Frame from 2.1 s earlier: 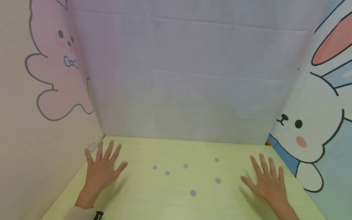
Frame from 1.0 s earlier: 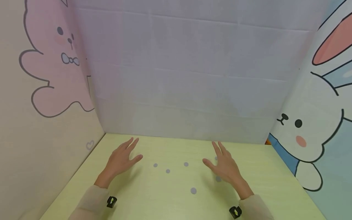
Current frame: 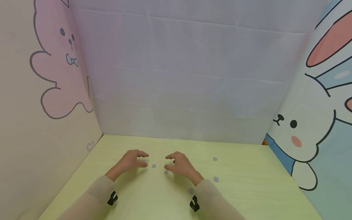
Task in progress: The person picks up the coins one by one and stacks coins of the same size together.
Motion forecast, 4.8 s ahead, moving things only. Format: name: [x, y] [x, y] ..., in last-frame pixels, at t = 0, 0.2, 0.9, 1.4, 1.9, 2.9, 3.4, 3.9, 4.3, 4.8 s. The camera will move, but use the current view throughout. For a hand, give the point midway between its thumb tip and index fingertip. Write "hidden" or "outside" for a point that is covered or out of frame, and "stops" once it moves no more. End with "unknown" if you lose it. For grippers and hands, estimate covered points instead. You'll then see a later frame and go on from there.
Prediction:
small silver coin: [154, 166] [154, 166] [154, 166] [153, 174] [153, 173] [150, 173] [146, 181] [144, 185] [144, 186] [144, 182]
left hand: [147, 160] [148, 162] [151, 169] [152, 174] [152, 173] [148, 173] [145, 180] [143, 184] stops
right hand: [164, 163] [161, 163] [157, 169] [156, 173] [154, 174] [150, 174] [147, 180] [145, 185] [149, 181] [164, 171]

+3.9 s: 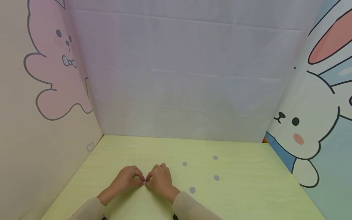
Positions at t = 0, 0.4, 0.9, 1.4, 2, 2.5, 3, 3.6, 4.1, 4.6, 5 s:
small silver coin: [167, 169] [167, 169] [167, 169] [167, 169] [166, 170] [166, 169] [165, 172] [155, 178] [148, 180] [146, 180] [145, 180]
right hand: [145, 183] [149, 179] [164, 168] [166, 170] [165, 170] [165, 171] [164, 173] [155, 178] [148, 179] [146, 179] [145, 180]

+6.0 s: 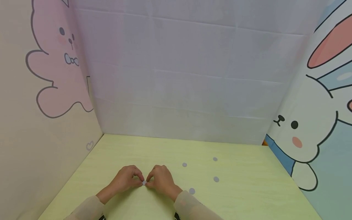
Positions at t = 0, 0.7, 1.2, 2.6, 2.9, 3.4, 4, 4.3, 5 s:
medium silver coin: [185, 165] [185, 165] [185, 165] [185, 165] [185, 165] [185, 165] [184, 167] [182, 170] [177, 177]
right hand: [145, 183] [145, 183] [146, 183] [183, 162] [184, 164] [184, 166] [183, 168] [181, 171] [176, 178]

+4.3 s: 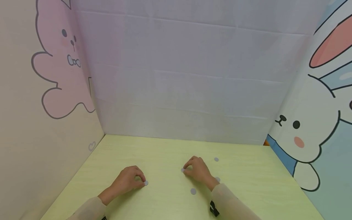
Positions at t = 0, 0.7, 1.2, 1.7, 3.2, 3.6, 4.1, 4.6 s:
medium silver coin: [183, 170] [178, 177] [175, 182] stops
left hand: [144, 184] [144, 184] [144, 184] [144, 184] [163, 179] [168, 182] [171, 184] [173, 184]
right hand: [182, 171] [177, 178] [174, 182] stops

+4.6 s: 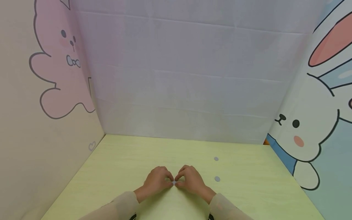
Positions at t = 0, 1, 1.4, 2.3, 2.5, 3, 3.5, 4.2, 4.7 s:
right hand: [174, 183] [187, 182] [192, 189] [199, 188] [206, 183] [217, 168] [217, 159] stops

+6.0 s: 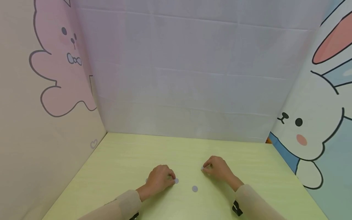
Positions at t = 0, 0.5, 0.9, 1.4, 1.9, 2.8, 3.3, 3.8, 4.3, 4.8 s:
medium silver coin: [202, 169] [194, 176] [187, 178] [180, 180] [177, 182] stops
right hand: [202, 169] [194, 175] [187, 178] [180, 181] [177, 182] [178, 180] stops

